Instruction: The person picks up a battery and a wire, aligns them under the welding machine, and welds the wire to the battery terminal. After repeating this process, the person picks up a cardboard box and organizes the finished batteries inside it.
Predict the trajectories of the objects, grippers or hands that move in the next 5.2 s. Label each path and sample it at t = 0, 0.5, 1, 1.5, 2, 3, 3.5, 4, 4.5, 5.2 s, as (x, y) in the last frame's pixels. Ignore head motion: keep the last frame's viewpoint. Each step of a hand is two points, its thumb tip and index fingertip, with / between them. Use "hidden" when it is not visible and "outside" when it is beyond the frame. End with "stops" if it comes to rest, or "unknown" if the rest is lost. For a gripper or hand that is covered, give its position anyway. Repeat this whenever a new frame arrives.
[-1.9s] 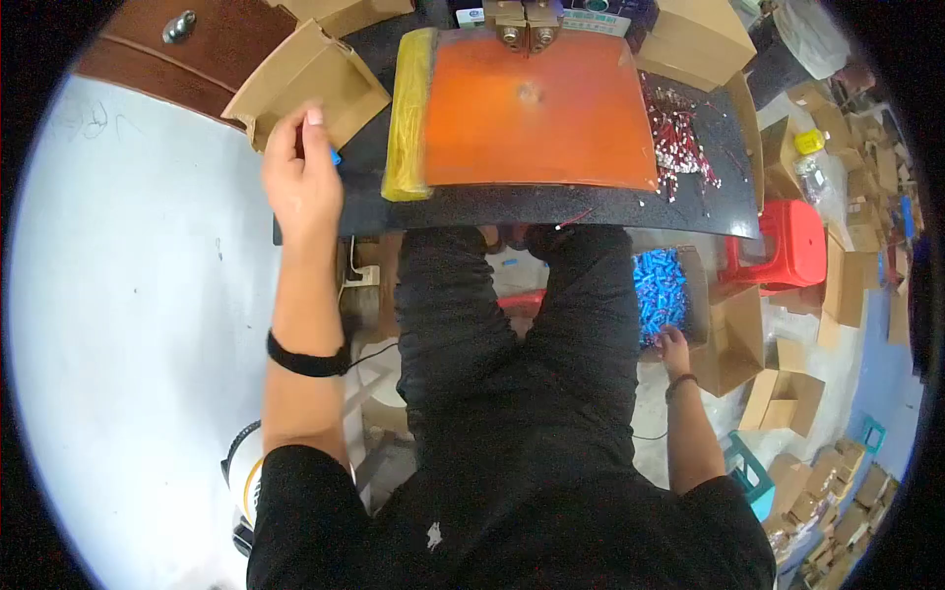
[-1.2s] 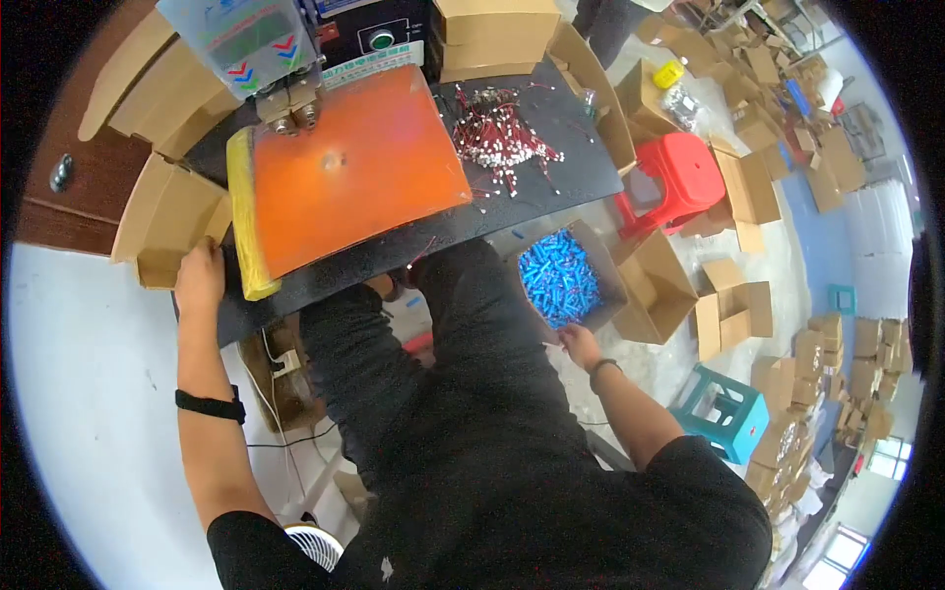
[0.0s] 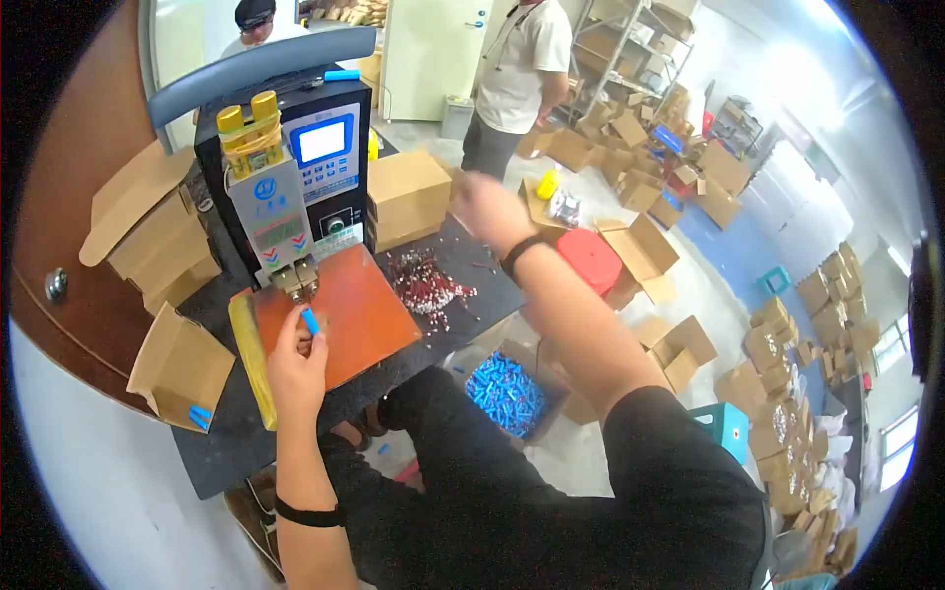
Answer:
blue cylindrical battery: (310, 322) (317, 324) (302, 318) (306, 316) (307, 310) (308, 308) (312, 306) (319, 291) (398, 293) hidden
red and black wire with white connector: (455, 218) (403, 302) (365, 309) (369, 308) (362, 304) (335, 291) (335, 291) (347, 275) hidden hidden
left hand: (322, 336)/(305, 314) (320, 333)/(310, 318) (309, 329)/(296, 317) (315, 326)/(299, 313) (315, 322)/(299, 310) (316, 318)/(308, 317) (319, 317)/(308, 312) (327, 303)/(317, 300) (316, 332)/(301, 313) (311, 337)/(305, 324)
right hand: (460, 196)/(468, 198) (420, 295)/(416, 293) (393, 303)/(395, 300) (393, 308)/(399, 298) (389, 305)/(393, 297) (339, 285)/(341, 288) (342, 289)/(345, 291) (350, 274)/(354, 273) (401, 263)/(398, 259) (545, 478)/(549, 465)

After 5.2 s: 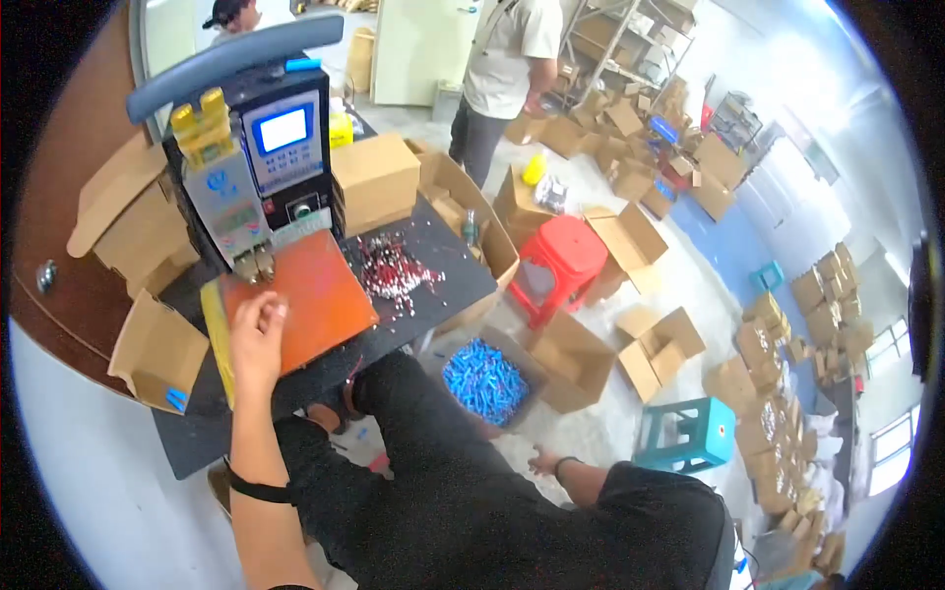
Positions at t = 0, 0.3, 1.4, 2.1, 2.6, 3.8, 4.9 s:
blue cylindrical battery: (179, 395) (179, 395) hidden (210, 381) (200, 399) (266, 291) (269, 282)
red and black wire with white connector: hidden hidden hidden hidden (422, 264) (339, 255) (327, 255)
left hand: (278, 311)/(273, 298) (269, 287)/(268, 281) (194, 368)/(187, 360) (206, 386)/(198, 356) (204, 407)/(191, 386) (275, 305)/(268, 294) (277, 296)/(265, 288)
right hand: (526, 464)/(530, 450) (535, 348)/(536, 338) (477, 321)/(474, 310) (464, 280)/(464, 275) (424, 266)/(430, 260) (367, 249)/(365, 254) (350, 250)/(347, 255)

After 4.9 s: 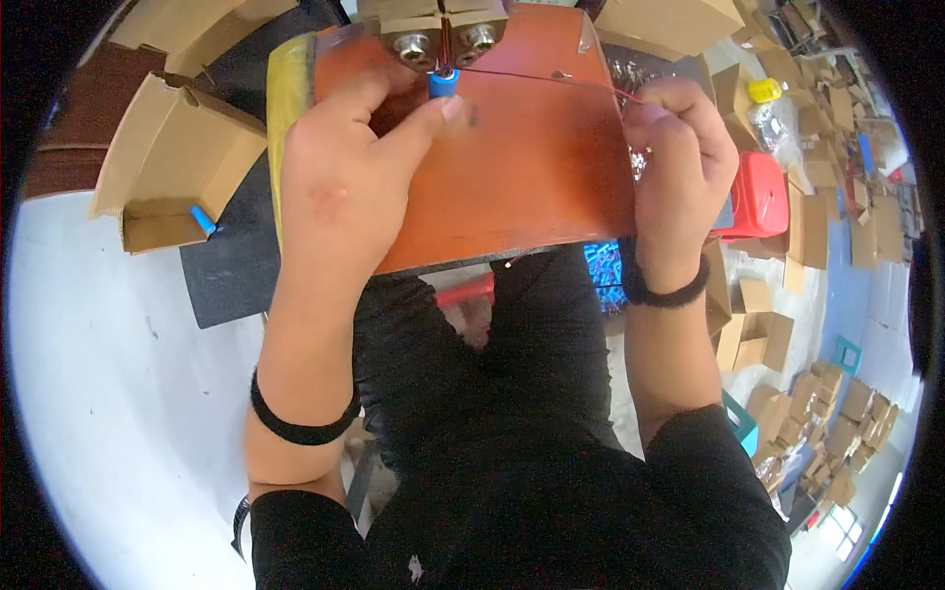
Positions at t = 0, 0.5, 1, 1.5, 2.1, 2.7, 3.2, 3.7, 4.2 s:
blue cylindrical battery: (443, 86) (440, 81) (440, 80) (440, 81) (440, 78) (439, 132) (446, 98) (445, 86) (450, 81)
red and black wire with white connector: (591, 84) (599, 93) (597, 84) (596, 73) (584, 69) (574, 64) (545, 89) (522, 80) (514, 87)
left hand: (443, 112)/(415, 85) (444, 104)/(422, 80) (442, 104)/(424, 78) (446, 105)/(427, 79) (444, 102)/(413, 76) (442, 136)/(408, 101) (454, 125)/(438, 109) (453, 117)/(434, 107) (457, 112)/(438, 101)
right hand: (646, 107)/(637, 111) (663, 124)/(640, 118) (678, 101)/(642, 104) (666, 107)/(647, 109) (663, 94)/(639, 85) (647, 93)/(626, 88) (578, 88)/(567, 97) (555, 82)/(546, 85) (573, 104)/(565, 100)

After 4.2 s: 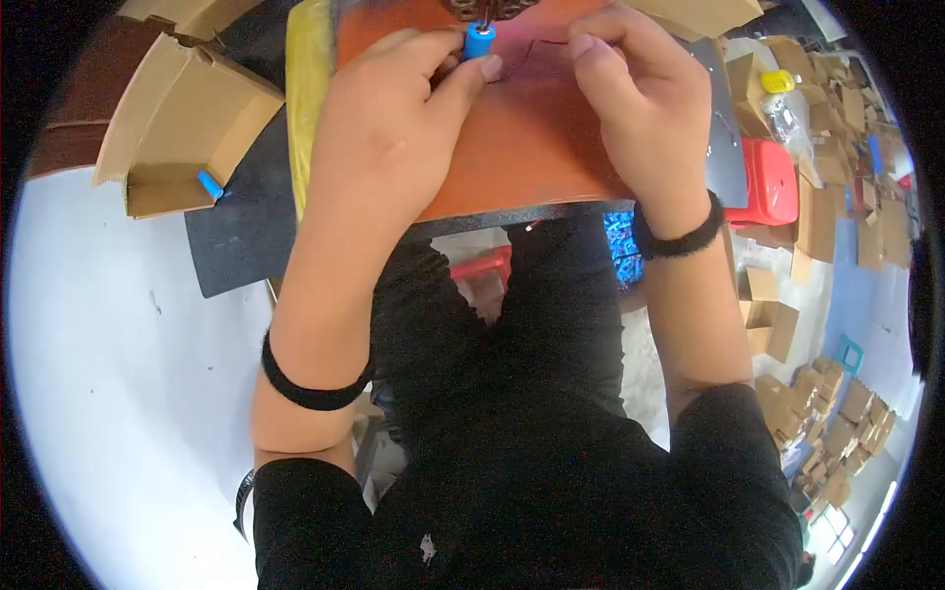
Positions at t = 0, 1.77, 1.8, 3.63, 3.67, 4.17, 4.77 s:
blue cylindrical battery: (211, 184) hidden hidden (292, 284) (297, 285) (329, 308) (458, 67)
red and black wire with white connector: hidden hidden hidden (707, 126) (709, 125) (759, 60) (623, 122)
left hand: (486, 70)/(465, 61) (218, 174)/(210, 171) (218, 170)/(210, 171) (301, 286)/(271, 245) (307, 290)/(278, 250) (342, 307)/(313, 264) (473, 93)/(458, 52)
right hand: (610, 62)/(601, 59) (745, 242)/(739, 246) (740, 248)/(734, 252) (725, 123)/(725, 118) (724, 124)/(723, 117) (781, 70)/(785, 63) (636, 143)/(651, 132)

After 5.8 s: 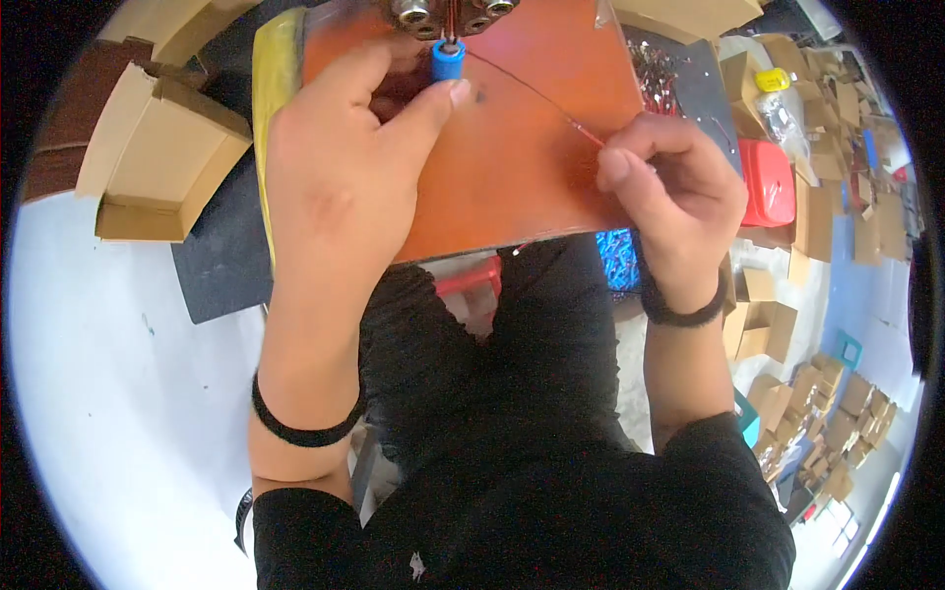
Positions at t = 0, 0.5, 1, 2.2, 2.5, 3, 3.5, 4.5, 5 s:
blue cylindrical battery: (447, 60) (440, 140) (459, 78) (438, 49) (486, 84) hidden hidden hidden hidden
red and black wire with white connector: (576, 125) (554, 100) (504, 71) (474, 52) (529, 61) hidden hidden hidden hidden
open cardboard box: (162, 156) (162, 156) (162, 156) (162, 156) (162, 156) (173, 123) (94, 407) (711, 312) hidden
left hand: (456, 93)/(433, 57) (467, 137)/(440, 91) (469, 109)/(452, 84) (462, 76)/(438, 48) (506, 110)/(474, 74) (141, 193)/(110, 213) (101, 401)/(87, 402) unknown
right hand: (603, 161)/(614, 150) (600, 129)/(604, 117) (532, 82)/(533, 79) (510, 53)/(522, 55) (558, 76)/(563, 62) (683, 290)/(707, 266) (661, 431)/(691, 384) (722, 340)/(721, 331) (792, 131)/(778, 115)

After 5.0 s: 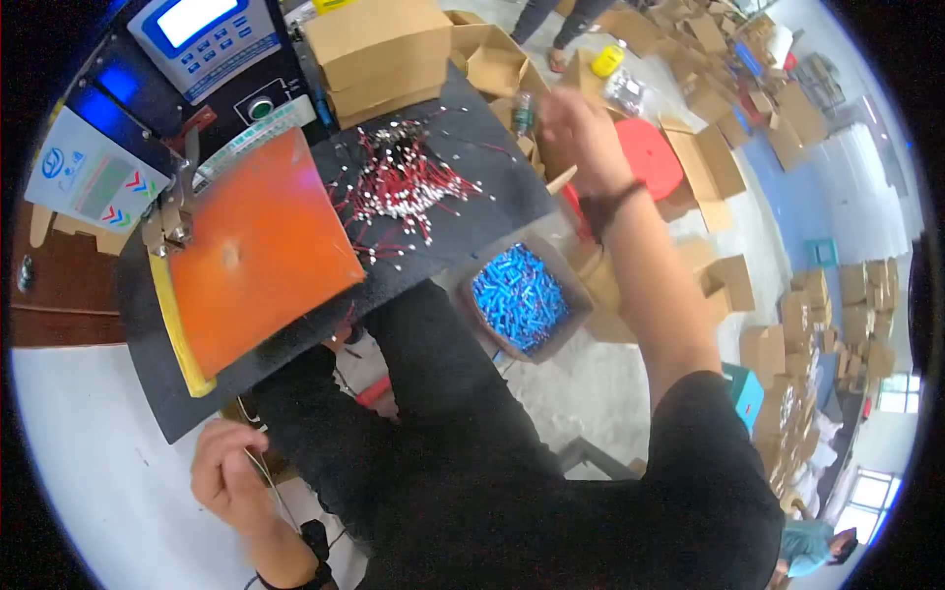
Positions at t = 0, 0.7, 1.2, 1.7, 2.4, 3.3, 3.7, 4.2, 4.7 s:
cardboard box full of blue batteries: (378, 41) (387, 60) (396, 62) (472, 22) (210, 493) (163, 362) (155, 353) (138, 332) (132, 330)
left hand: (235, 446)/(251, 442) (291, 407)/(294, 401) (264, 467)/(269, 461) (288, 480)/(295, 475) (207, 521)/(187, 486) (125, 373)/(141, 346) (144, 343)/(140, 328) (140, 314)/(122, 289) (143, 329)/(116, 301)
right hand: (560, 96)/(545, 92) (436, 56)/(447, 58) (428, 56)/(440, 58) (563, 42)/(548, 40) (273, 511)/(214, 520) (121, 327)/(117, 323) (68, 262)/(75, 253) (50, 290)/(51, 283) (66, 226)/(52, 210)

